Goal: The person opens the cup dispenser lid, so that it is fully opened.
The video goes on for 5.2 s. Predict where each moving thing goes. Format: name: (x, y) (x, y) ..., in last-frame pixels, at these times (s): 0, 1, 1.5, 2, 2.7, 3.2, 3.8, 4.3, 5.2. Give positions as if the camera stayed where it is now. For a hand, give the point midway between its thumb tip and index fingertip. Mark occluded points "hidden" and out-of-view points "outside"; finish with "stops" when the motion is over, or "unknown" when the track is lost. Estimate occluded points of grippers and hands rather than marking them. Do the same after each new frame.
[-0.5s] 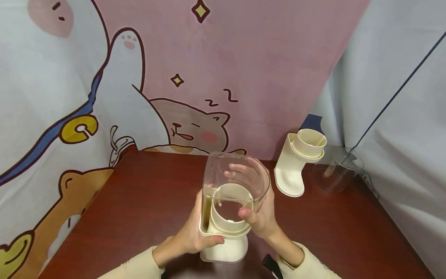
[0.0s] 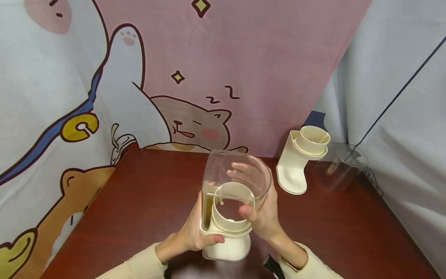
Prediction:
clear plastic dispenser lid: (235, 188) (233, 190) (238, 188) (235, 187) (232, 189) (234, 187) (244, 151) (257, 130) (260, 141)
right hand: (251, 180) (253, 180) (256, 177) (253, 172) (254, 177) (248, 168) (277, 118) (282, 101) (274, 125)

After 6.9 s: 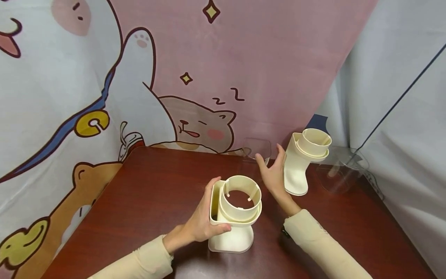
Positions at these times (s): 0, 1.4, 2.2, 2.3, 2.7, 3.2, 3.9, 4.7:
cream cup dispenser base: (234, 216) (229, 214) (224, 215) (223, 216) (220, 206) (211, 171) (212, 155) hidden
left hand: (229, 202) (205, 171) (215, 178) (213, 178) (210, 170) (203, 139) (207, 126) unknown
right hand: (270, 150) (251, 171) (241, 172) (242, 174) (238, 167) (229, 138) (231, 125) unknown

